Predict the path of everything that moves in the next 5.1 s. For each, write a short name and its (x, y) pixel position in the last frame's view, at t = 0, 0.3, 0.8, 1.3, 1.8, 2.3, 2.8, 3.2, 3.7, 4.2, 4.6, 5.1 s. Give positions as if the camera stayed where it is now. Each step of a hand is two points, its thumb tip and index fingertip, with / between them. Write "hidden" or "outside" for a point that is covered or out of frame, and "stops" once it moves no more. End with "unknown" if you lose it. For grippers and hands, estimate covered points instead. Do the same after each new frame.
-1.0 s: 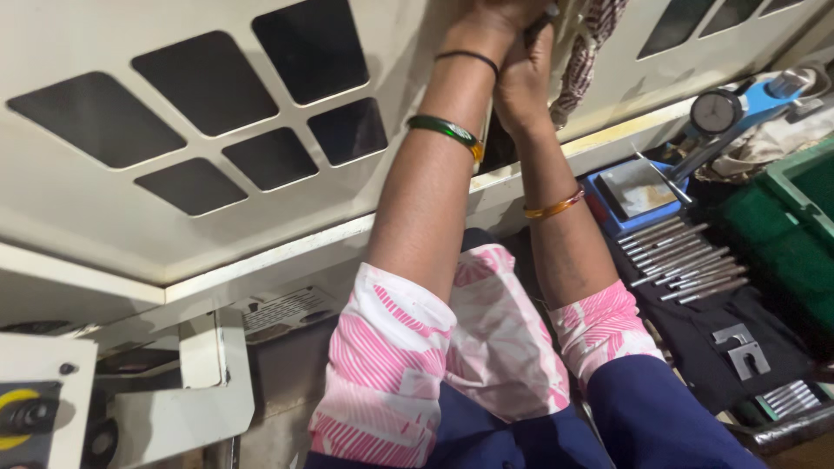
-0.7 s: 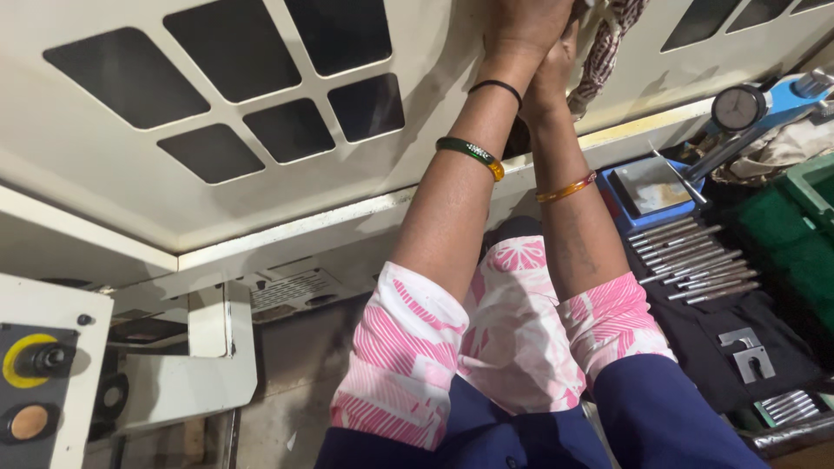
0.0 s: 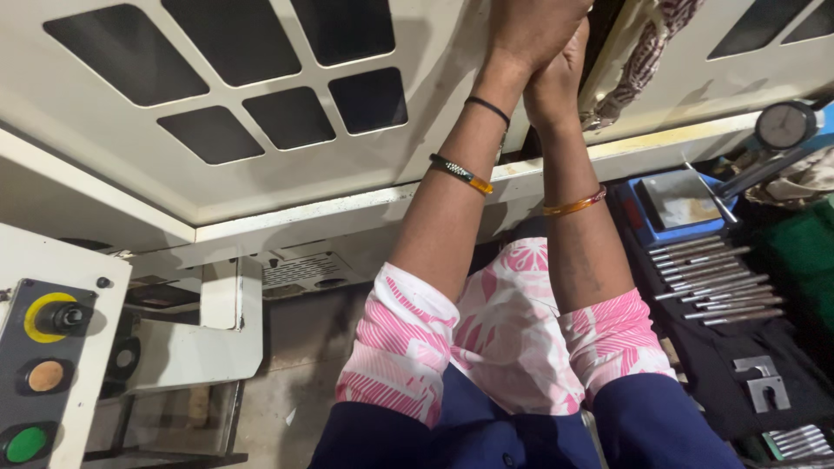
cream sliding machine door with windows and handle: (317, 74) (283, 88) (269, 83) (263, 83) (260, 82) (243, 81) (78, 89) outside outside outside outside outside
slim steel rod: hidden (546, 22) (527, 45) (505, 70) (507, 75) (480, 79) (418, 141) (376, 75) (354, 22) outside outside outside
right hand: (535, 25)/outside (495, 38)/(501, 22) (463, 49)/(465, 18) (458, 65)/(471, 27) (454, 72)/(471, 30) (435, 77)/(446, 31) (440, 95)/(428, 107) (408, 43)/(393, 31) outside outside outside outside

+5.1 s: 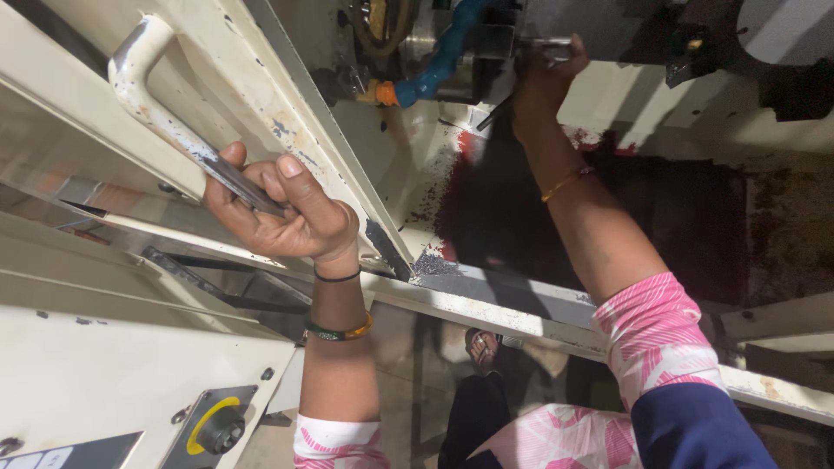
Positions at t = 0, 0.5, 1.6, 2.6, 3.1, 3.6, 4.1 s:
cream sliding machine door with windows and handle: (189, 104) (181, 106) (226, 155) (288, 236) (382, 251) (485, 303) (526, 292)
slim steel rod: (541, 43) (514, 50) hidden hidden hidden hidden hidden
machined steel rod: (496, 112) (468, 121) hidden hidden hidden outside outside
left hand: (280, 160)/(229, 148) (267, 164)/(214, 157) (288, 156)/(268, 159) (482, 198)/(469, 228) (710, 268)/(673, 270) outside outside
right hand: (534, 47)/(572, 37) (499, 76)/(540, 45) (468, 161)/(461, 137) outside (455, 358)/(459, 330) outside outside

